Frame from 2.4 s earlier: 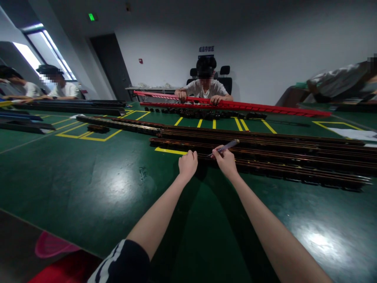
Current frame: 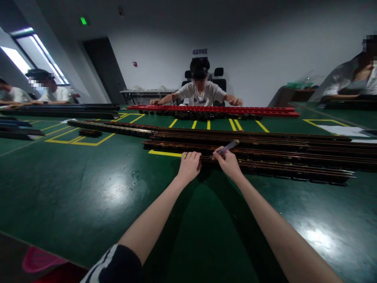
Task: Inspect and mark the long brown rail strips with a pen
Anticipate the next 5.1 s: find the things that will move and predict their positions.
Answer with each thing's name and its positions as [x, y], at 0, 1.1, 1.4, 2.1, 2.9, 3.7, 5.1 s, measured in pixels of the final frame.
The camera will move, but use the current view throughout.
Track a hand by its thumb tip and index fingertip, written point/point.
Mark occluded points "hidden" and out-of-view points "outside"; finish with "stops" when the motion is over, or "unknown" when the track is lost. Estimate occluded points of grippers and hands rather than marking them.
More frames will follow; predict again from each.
long brown rail strip: [263, 169] [256, 168] [253, 169] [253, 169] [251, 168] [251, 168] [241, 167]

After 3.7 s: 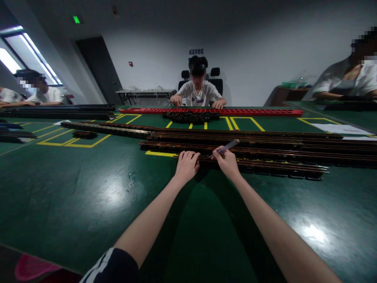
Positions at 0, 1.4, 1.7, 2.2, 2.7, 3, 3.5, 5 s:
long brown rail strip: [247, 167] [238, 166] [238, 166] [236, 166] stops
left hand: [198, 162]/[200, 155] [190, 162]/[199, 155] [189, 164]/[198, 155] [189, 162]/[197, 155] [197, 161]/[199, 154] [201, 163]/[199, 155] [199, 162]/[199, 156] [198, 162]/[200, 155]

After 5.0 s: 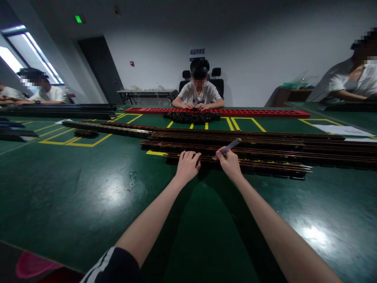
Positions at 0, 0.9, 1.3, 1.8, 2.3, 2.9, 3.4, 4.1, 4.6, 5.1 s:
long brown rail strip: [235, 166] [235, 166] [232, 166] [225, 164] stops
left hand: [199, 162]/[201, 155] [198, 161]/[201, 155] [195, 161]/[200, 155] [191, 162]/[199, 154] [190, 162]/[199, 155] [199, 162]/[203, 154] stops

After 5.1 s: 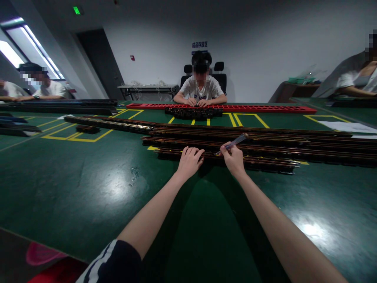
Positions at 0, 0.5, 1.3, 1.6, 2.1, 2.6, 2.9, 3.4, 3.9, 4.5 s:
long brown rail strip: [224, 159] [225, 159] [223, 159] [220, 158] [215, 158] stops
left hand: [202, 158]/[204, 151] [202, 158]/[204, 151] [200, 157]/[204, 151] [197, 158]/[204, 150] [194, 158]/[203, 151] [193, 157]/[203, 151] [192, 157]/[202, 151] [197, 158]/[203, 150] [205, 159]/[203, 151] [204, 158]/[202, 151]

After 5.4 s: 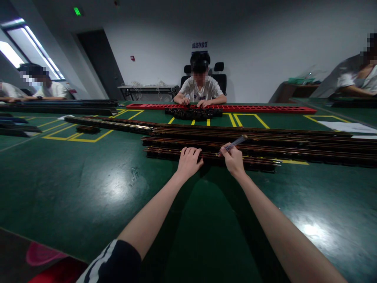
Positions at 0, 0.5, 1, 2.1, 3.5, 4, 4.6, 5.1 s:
long brown rail strip: [210, 158] [208, 158] [206, 158] [206, 157] [201, 157] stops
left hand: [201, 158]/[202, 151] [199, 157]/[203, 151] [198, 157]/[203, 151] [198, 157]/[203, 151] [193, 158]/[201, 151] [197, 158]/[203, 151] [204, 159]/[203, 152] [203, 158]/[200, 151]

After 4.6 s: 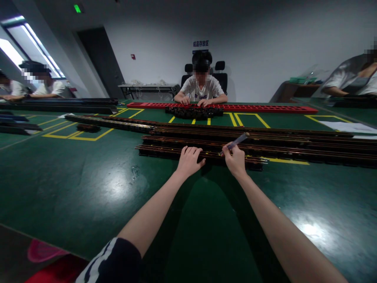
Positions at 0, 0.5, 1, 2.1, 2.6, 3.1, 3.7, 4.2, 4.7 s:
long brown rail strip: [200, 156] [199, 155] [197, 155] [193, 155] stops
left hand: [204, 158]/[203, 151] [204, 157]/[201, 151] [202, 157]/[201, 151] [198, 157]/[203, 150] stops

